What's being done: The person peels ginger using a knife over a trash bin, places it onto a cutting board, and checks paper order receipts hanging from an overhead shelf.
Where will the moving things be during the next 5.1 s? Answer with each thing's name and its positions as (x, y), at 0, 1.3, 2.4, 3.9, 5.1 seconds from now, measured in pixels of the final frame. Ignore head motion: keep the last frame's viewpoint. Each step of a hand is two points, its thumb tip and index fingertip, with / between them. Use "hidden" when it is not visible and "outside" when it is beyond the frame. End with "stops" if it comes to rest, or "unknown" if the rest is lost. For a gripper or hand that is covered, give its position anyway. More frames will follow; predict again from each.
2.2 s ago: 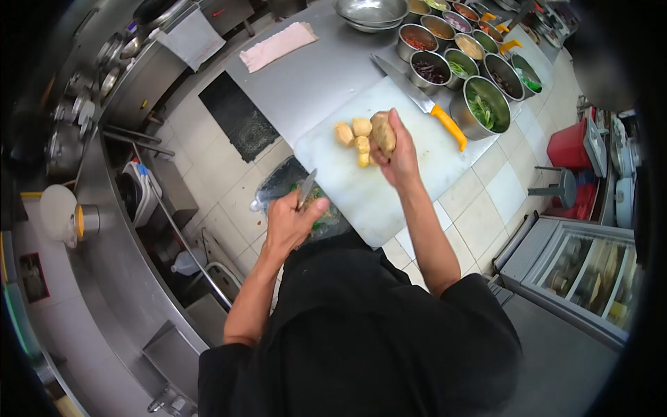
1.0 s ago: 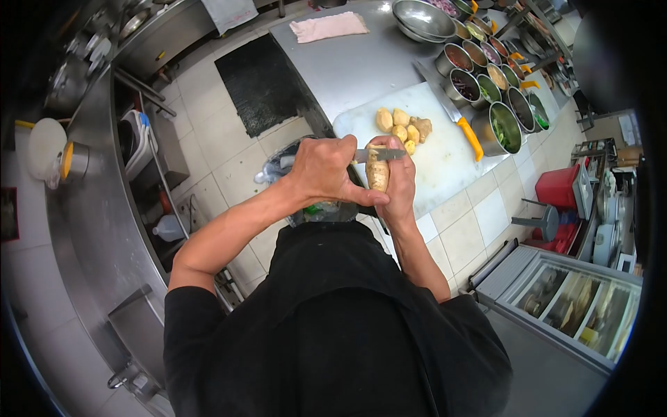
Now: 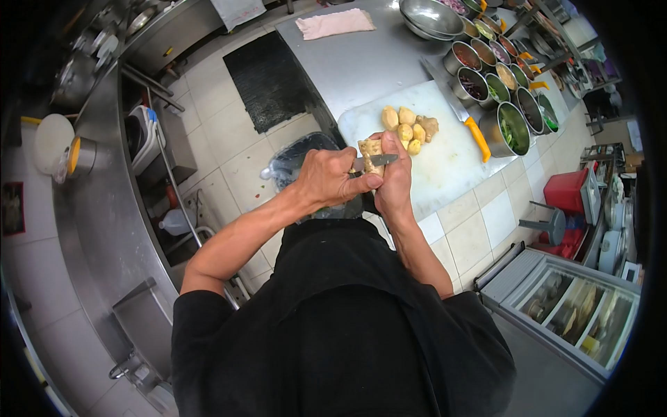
small paring knife: (363, 164) (343, 160) (348, 155) (342, 173) (348, 175)
large elongated piece of ginger: (373, 160) (372, 167) (359, 169) (350, 181) (357, 182)
left hand: (380, 184)/(347, 168) (335, 158)/(327, 196) (369, 190)/(326, 167) (361, 196)/(334, 179) (353, 178)/(344, 191)
right hand: (392, 132)/(371, 145) (379, 143)/(365, 153) (372, 148)/(354, 167) (358, 154)/(341, 170) (360, 151)/(351, 168)

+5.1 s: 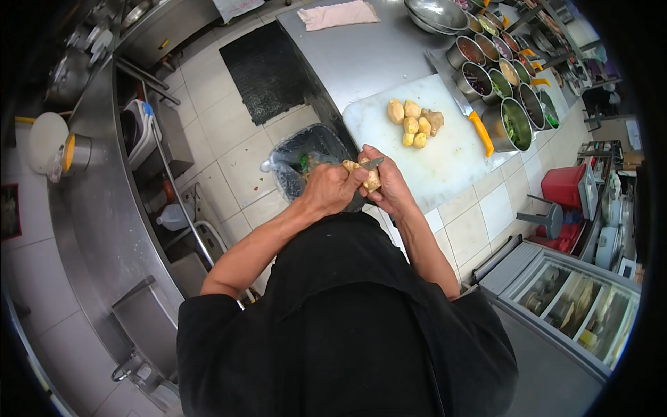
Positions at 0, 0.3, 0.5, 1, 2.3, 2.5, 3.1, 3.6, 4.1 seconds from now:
large elongated piece of ginger: (368, 176) (363, 177) (365, 172) (367, 170) (373, 180) (372, 183) (385, 163) (383, 176) (383, 178)
left hand: (365, 172)/(353, 185) (370, 191)/(343, 184) (370, 186)/(349, 179) (372, 186)/(350, 178) (384, 194)/(340, 173) (381, 190)/(340, 180) (344, 171)/(338, 208) (386, 188)/(341, 184) (392, 186)/(346, 180)
right hand: (371, 145)/(362, 161) (372, 149)/(360, 162) (375, 151)/(362, 163) (377, 152)/(362, 154) (387, 148)/(372, 159) (387, 148)/(371, 160) (395, 137)/(372, 144) (392, 154)/(384, 156) (396, 159)/(391, 158)

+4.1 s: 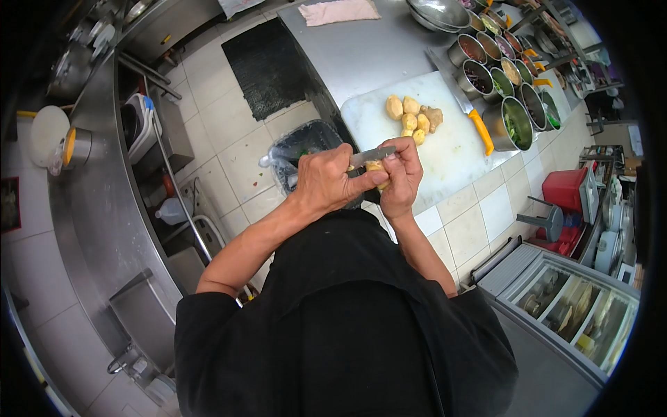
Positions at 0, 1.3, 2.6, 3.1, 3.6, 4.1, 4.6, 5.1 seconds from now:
small paring knife: (360, 158) (360, 157) (349, 153) (352, 157) (352, 156) (351, 163) (347, 164) (353, 176)
large elongated piece of ginger: (377, 172) (382, 172) (369, 164) (369, 170) stops
left hand: (386, 180)/(340, 174) (387, 175)/(351, 180) (381, 173)/(337, 174) (375, 169)/(340, 175) (366, 163)/(341, 174) (372, 177)/(338, 176) (373, 198)/(332, 174) (368, 189)/(345, 175)
right hand: (391, 153)/(385, 152) (393, 152)/(380, 146) (380, 144)/(369, 140) (377, 146)/(367, 143) (368, 145)/(359, 144) (370, 141)/(361, 147) (373, 149)/(357, 147) (371, 154)/(360, 154)

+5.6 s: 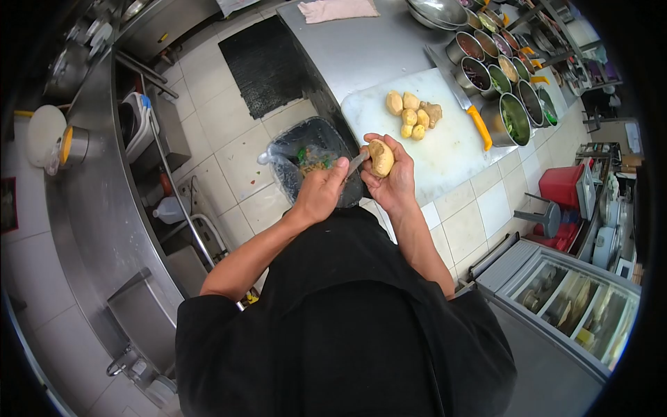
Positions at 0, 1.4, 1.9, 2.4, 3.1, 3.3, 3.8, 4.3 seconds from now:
small paring knife: (352, 166) (359, 152) (360, 156) (359, 146) (359, 144) (360, 147) (363, 159) (351, 139)
large elongated piece of ginger: (380, 158) (376, 169) (372, 162) (372, 161) (371, 156) (371, 154) (368, 152) (376, 149)
left hand: (342, 160)/(338, 194) (378, 163)/(342, 164) (384, 192)/(341, 164) (383, 186)/(337, 159) (382, 180)/(339, 152) (381, 177)/(341, 157) (378, 172)/(345, 168) (346, 139)/(339, 170)
right hand: (391, 135)/(371, 138) (382, 150)/(375, 154) (380, 147)/(368, 149) (381, 140)/(365, 145) (378, 136)/(363, 139) (378, 137)/(363, 140) (376, 137)/(364, 134) (389, 125)/(369, 131)

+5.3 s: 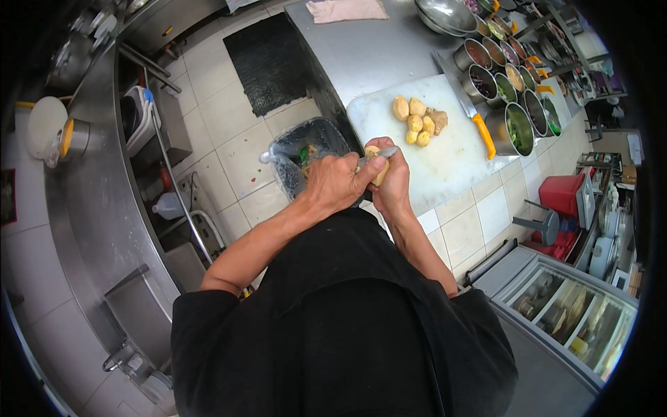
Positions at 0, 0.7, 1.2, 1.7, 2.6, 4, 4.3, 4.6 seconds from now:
small paring knife: (367, 160) (365, 175) (343, 154) (343, 152) (352, 160) stops
left hand: (383, 165)/(351, 176) (375, 177)/(354, 186) (334, 144)/(331, 187) (368, 176)/(327, 172) (372, 190)/(328, 171) (375, 171)/(340, 174) (381, 181)/(340, 168) (381, 181)/(341, 171)
right hand: (386, 145)/(369, 146) (387, 143)/(369, 139) (386, 137)/(368, 141) (385, 144)/(370, 142) (379, 159)/(369, 155) (379, 140)/(372, 140) stops

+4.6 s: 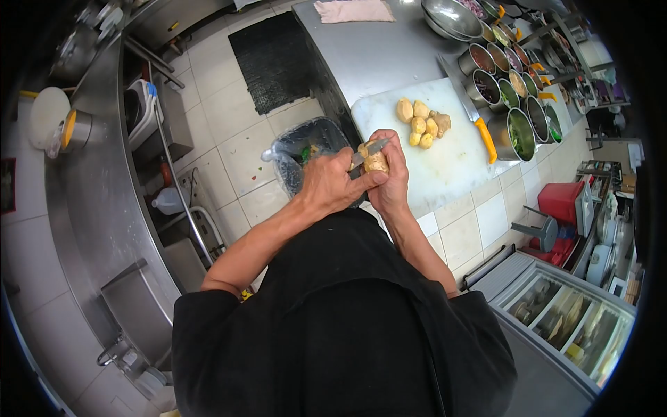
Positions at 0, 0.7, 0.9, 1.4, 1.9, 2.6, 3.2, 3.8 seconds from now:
large elongated piece of ginger: (375, 163) (376, 161) (376, 158) (389, 151) (381, 169) (379, 171) (379, 167) (384, 159)
left hand: (385, 180)/(345, 170) (384, 176)/(347, 169) (381, 173)/(350, 173) (347, 151)/(341, 189) (381, 192)/(334, 163) (380, 191)/(335, 156) (379, 175)/(336, 162) (375, 161)/(355, 174)
right hand: (384, 142)/(377, 139) (394, 138)/(378, 140) (397, 141)/(384, 142) (411, 130)/(385, 135) (382, 146)/(370, 147) (381, 150)/(365, 159) (383, 148)/(372, 144) (396, 140)/(383, 138)

